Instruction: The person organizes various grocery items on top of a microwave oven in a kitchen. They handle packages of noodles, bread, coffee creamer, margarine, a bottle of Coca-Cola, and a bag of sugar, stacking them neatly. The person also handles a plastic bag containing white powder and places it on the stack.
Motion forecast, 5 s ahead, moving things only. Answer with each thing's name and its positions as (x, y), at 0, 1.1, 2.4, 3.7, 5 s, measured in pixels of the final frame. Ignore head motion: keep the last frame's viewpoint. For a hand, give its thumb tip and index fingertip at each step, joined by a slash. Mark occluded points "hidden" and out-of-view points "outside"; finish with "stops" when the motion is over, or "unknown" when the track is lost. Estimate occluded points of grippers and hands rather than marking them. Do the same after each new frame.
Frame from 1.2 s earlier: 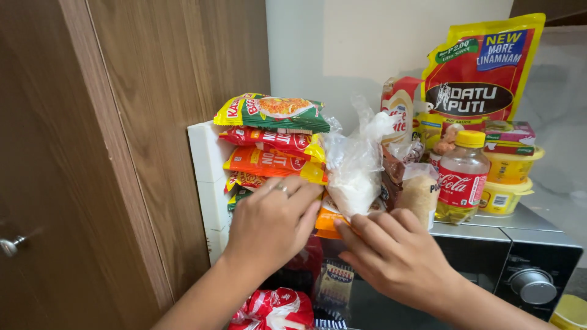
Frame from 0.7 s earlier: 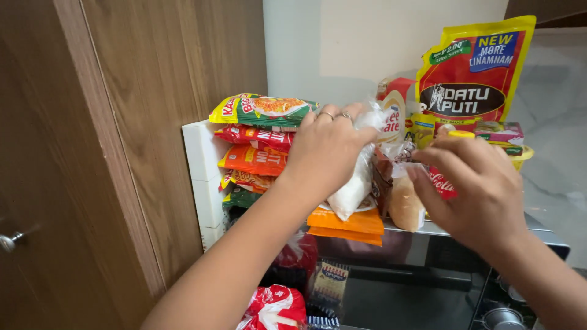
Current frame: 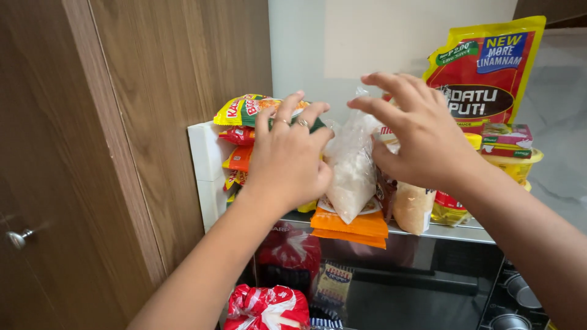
crumpled clear plastic bag: (332, 138) (324, 124) (358, 83) (323, 142) (332, 150)
left hand: (322, 158)/(325, 140) (337, 180)/(317, 153) (340, 110)/(343, 87) (321, 175)/(325, 170) (350, 225)/(351, 209)
right hand: (380, 141)/(354, 104) (345, 136)/(332, 131) (353, 115)/(353, 95) (351, 179)/(337, 163) (393, 205)/(382, 172)

